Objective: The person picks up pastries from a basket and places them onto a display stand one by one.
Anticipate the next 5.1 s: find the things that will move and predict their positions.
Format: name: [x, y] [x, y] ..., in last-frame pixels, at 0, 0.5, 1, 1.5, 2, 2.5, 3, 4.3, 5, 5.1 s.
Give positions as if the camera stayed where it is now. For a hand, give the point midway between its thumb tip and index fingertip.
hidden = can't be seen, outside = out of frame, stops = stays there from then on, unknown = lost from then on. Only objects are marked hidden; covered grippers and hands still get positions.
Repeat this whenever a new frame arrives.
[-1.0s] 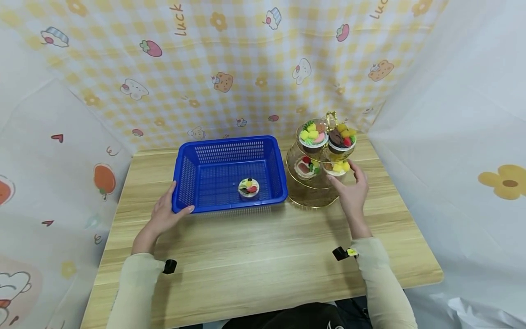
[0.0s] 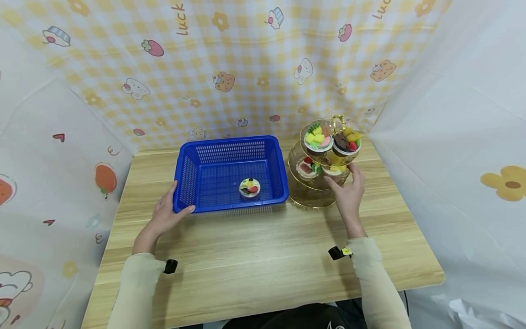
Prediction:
white cupcake with strawberry and mixed fruit: [250, 187] [250, 187] [250, 187] [250, 187] [250, 187] [249, 188] [248, 188] [232, 177] [234, 150] [238, 150]
right hand: [334, 169] [341, 190] [279, 192] [251, 183] [247, 186] [246, 187] [244, 185] [233, 177] [230, 150] [234, 149]

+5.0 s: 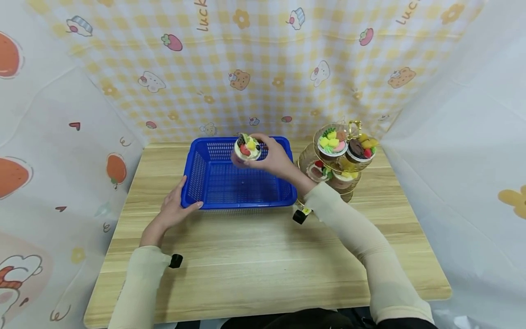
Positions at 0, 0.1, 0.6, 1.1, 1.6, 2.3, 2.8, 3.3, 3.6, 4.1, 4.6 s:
white cupcake with strawberry and mixed fruit: [247, 149] [251, 149] [284, 161] [322, 193] [323, 211] [321, 205] [321, 201] [323, 196] stops
right hand: [242, 149] [246, 149] [283, 161] [322, 195] [324, 214] [321, 205] [322, 202] [322, 198] [323, 195] stops

